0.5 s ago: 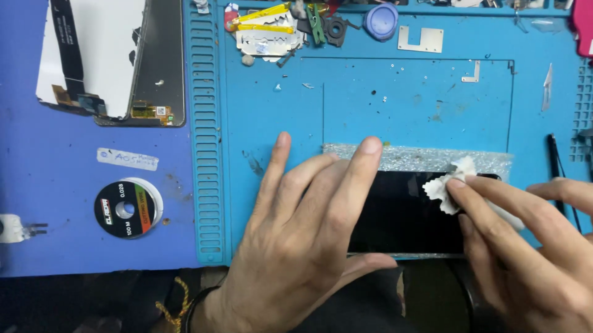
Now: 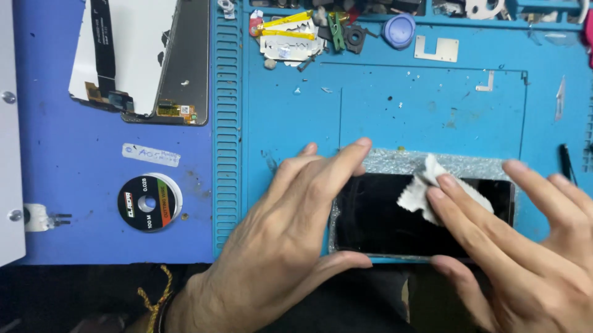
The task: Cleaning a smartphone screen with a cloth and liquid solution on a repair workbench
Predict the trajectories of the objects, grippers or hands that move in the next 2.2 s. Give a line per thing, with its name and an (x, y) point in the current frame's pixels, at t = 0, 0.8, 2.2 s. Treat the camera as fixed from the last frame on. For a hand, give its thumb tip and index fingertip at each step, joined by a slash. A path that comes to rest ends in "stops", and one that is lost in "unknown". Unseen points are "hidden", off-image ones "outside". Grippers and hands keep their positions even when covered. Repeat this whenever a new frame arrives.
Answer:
white cleaning cloth: (435, 191) (378, 192) (437, 204)
right hand: (441, 256)/(432, 188) (381, 254)/(376, 195) (454, 247)/(443, 197)

